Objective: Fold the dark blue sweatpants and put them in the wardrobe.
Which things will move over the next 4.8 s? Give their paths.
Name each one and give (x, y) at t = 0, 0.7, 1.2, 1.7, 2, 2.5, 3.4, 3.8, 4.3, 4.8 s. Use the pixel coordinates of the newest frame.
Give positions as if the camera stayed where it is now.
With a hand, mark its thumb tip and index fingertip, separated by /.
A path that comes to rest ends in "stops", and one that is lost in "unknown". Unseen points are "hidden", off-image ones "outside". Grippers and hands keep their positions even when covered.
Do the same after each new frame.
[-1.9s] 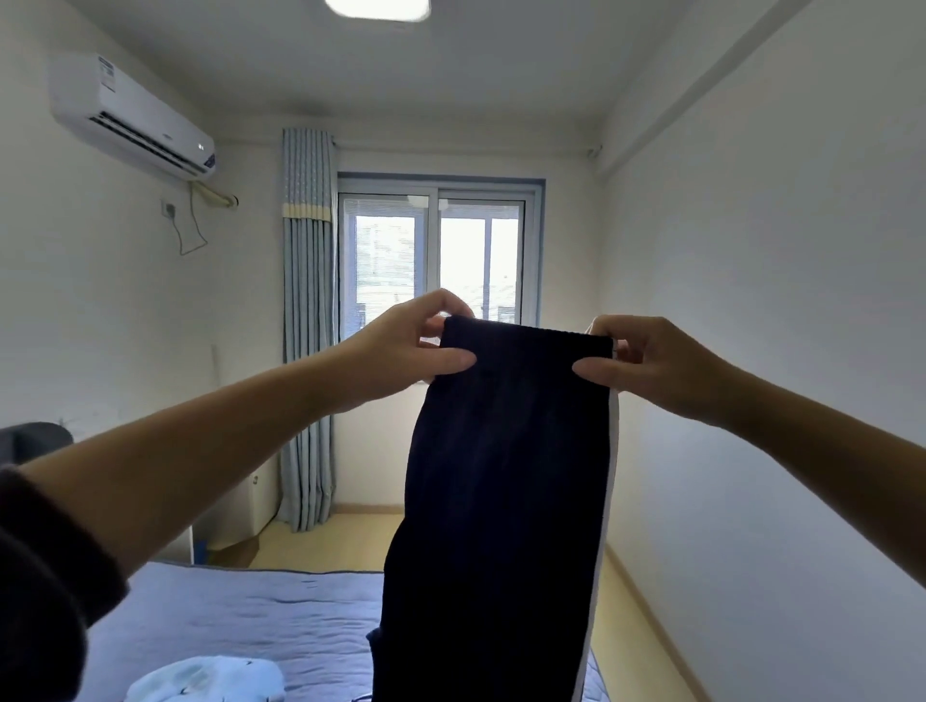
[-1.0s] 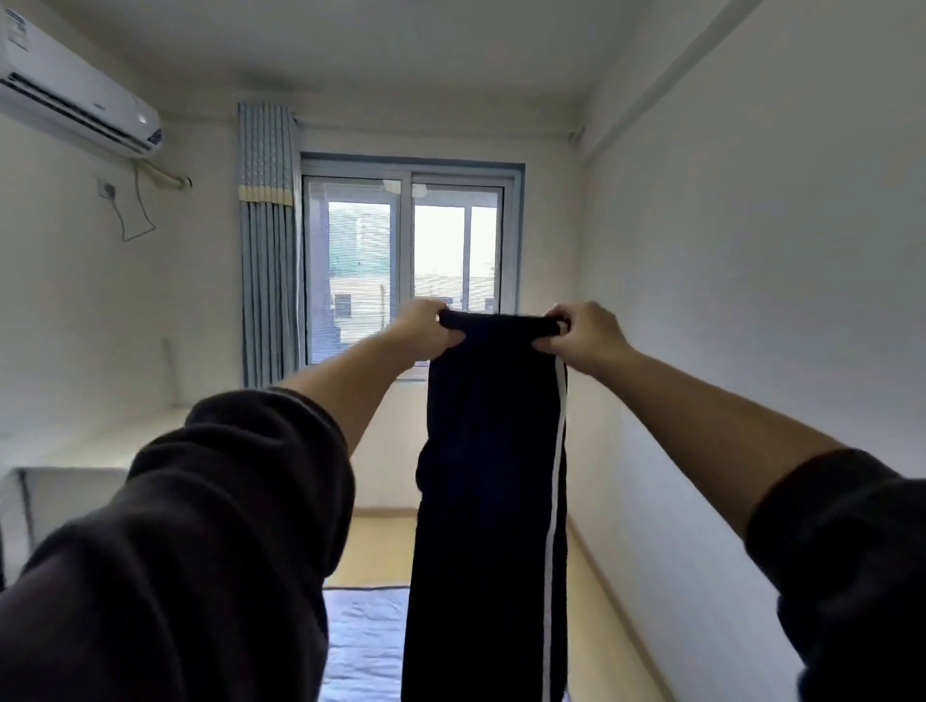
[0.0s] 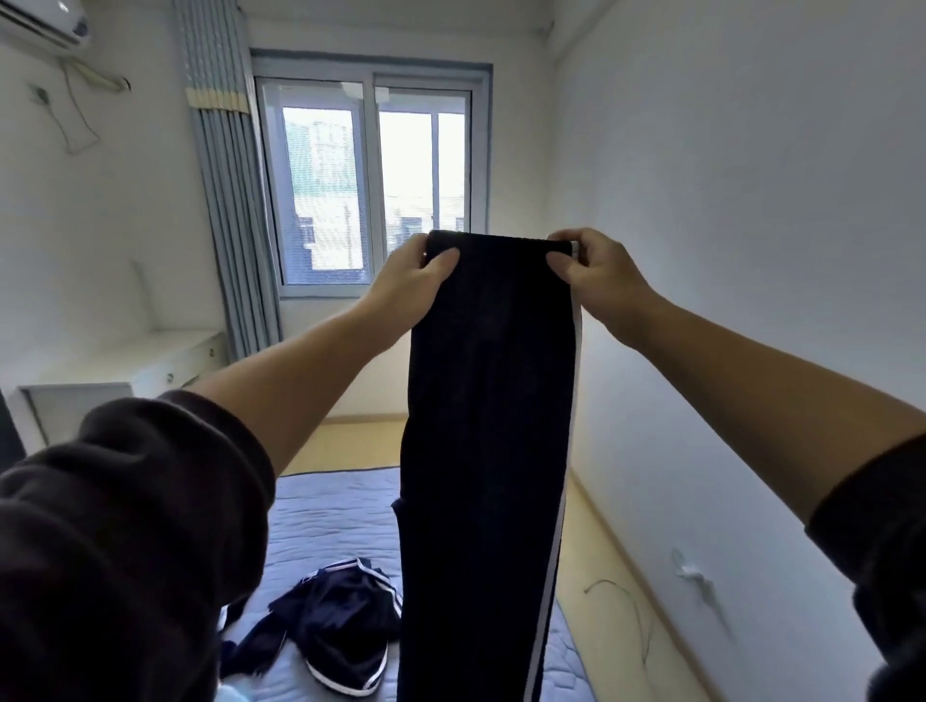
dark blue sweatpants with white stripes: (486, 470) (501, 399) (522, 370) (511, 406) (511, 419) (536, 422) (524, 422) (517, 462) (503, 562) (494, 677)
left hand: (451, 249)/(459, 250) (473, 263)/(463, 258) (496, 265)/(485, 259) (499, 227)/(497, 222) (493, 264)/(489, 263) (507, 294)/(497, 295) (517, 271)/(519, 273) (503, 333)/(502, 339) (482, 469)/(481, 466) outside/(470, 699)
right hand: (547, 251)/(544, 238) (530, 265)/(529, 254) (568, 257)/(564, 246) (572, 234)/(568, 224) (555, 269)/(552, 260) (562, 289)/(557, 280) (572, 279)/(568, 278) (546, 340)/(542, 344) (524, 473)/(523, 469) outside/(523, 701)

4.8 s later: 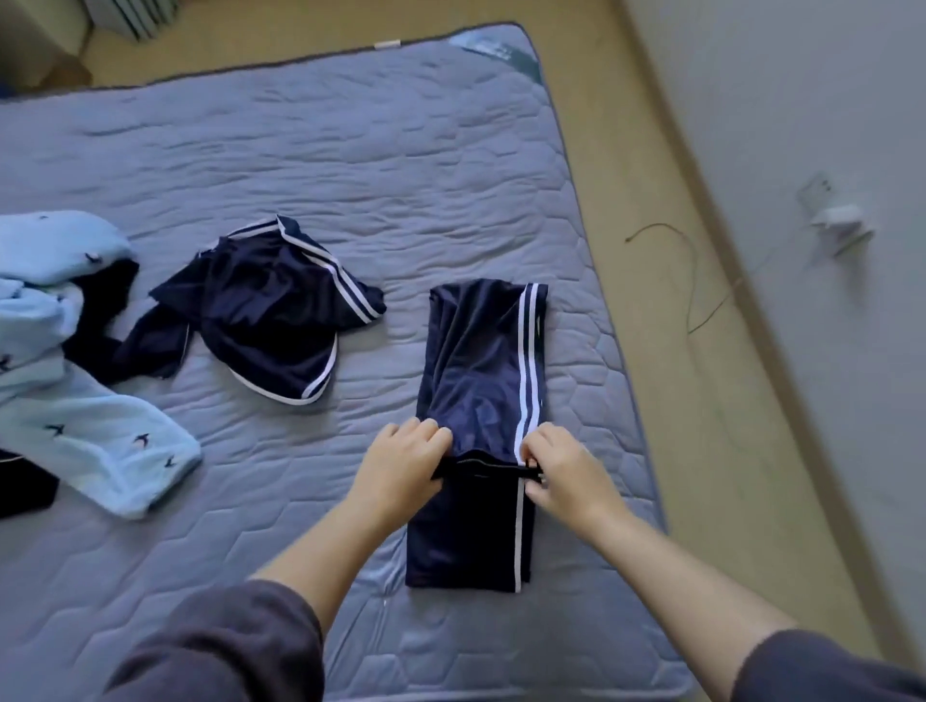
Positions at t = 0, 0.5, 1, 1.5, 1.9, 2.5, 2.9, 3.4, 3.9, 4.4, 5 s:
dark blue sweatpants with white stripes: (479, 427) (473, 438) (474, 442) (461, 552) (456, 548) (453, 602) (460, 540) (468, 525) (467, 514) (468, 520) (470, 497)
left hand: (422, 495)/(434, 465) (405, 584)/(433, 565) (435, 543)/(429, 546) (409, 677)/(388, 600) (373, 667)/(424, 629) outside (434, 522)/(428, 518) (434, 498)/(439, 495) (397, 481)/(419, 493) (428, 532)/(415, 532) (423, 456)/(422, 457)
right hand: (540, 489)/(527, 467) (510, 573)/(499, 567) (497, 547)/(502, 544) (497, 682)/(538, 599) (552, 638)/(508, 628) outside (518, 554)/(513, 540) (503, 533)/(503, 534) (547, 494)/(519, 502) (520, 532)/(522, 529) (514, 457)/(518, 476)

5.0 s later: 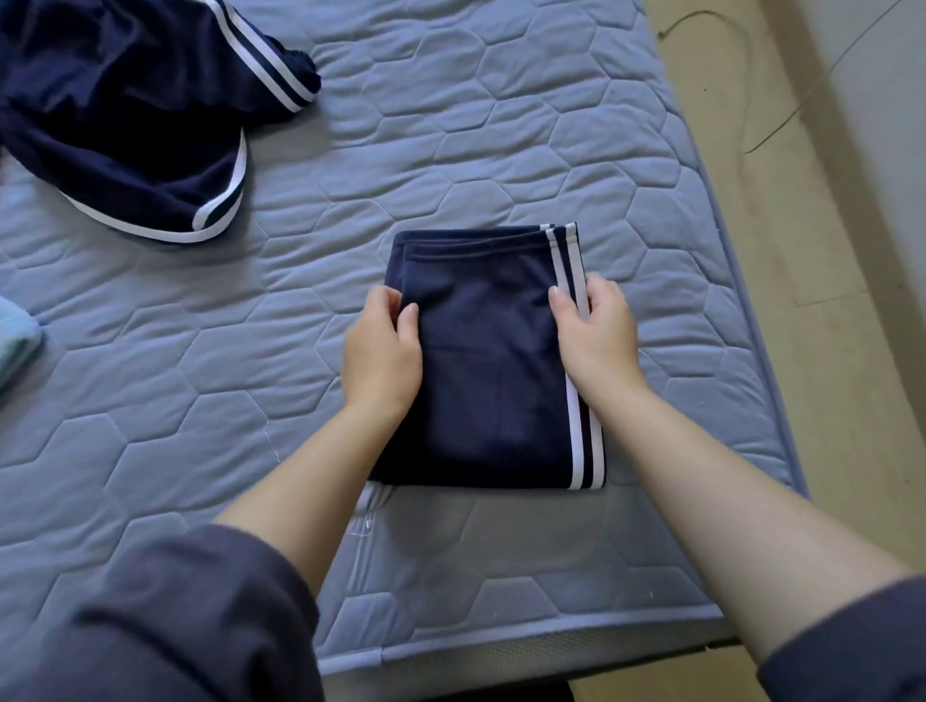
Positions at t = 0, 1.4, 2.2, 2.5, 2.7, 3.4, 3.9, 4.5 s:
dark blue sweatpants with white stripes: (489, 359) (475, 401) (467, 377) (469, 372) (458, 394) (453, 446) hidden hidden
left hand: (407, 302)/(405, 307) (405, 358)/(412, 357) (350, 481)/(359, 432) (330, 431)/(360, 424) (310, 475)/(330, 465) (413, 467)/(406, 467) unknown
right hand: (557, 291)/(568, 316) (553, 371)/(554, 359) (556, 493)/(522, 444) (558, 456)/(525, 438) (551, 513)/(517, 493) (494, 489)/(490, 484) unknown

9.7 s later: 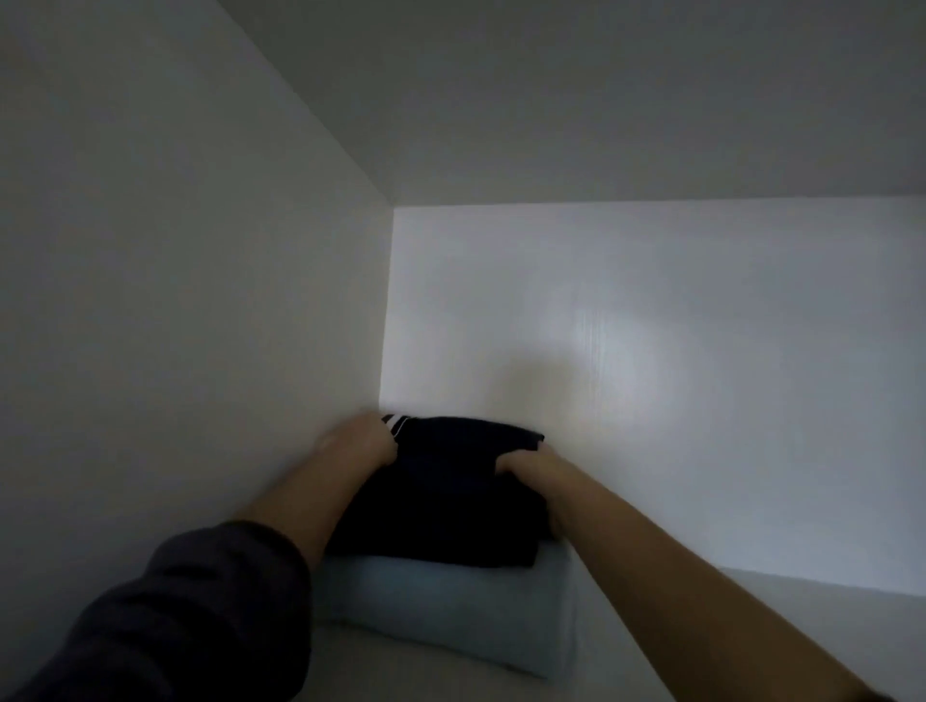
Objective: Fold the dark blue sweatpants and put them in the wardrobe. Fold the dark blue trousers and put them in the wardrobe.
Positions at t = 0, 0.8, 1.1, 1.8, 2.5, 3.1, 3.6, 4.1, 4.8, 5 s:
left hand: (387, 446)/(370, 425) (436, 453)/(426, 429) (630, 425)/(618, 416) unknown
right hand: (491, 476)/(513, 449) (480, 490)/(477, 475) (664, 508)/(649, 482) unknown

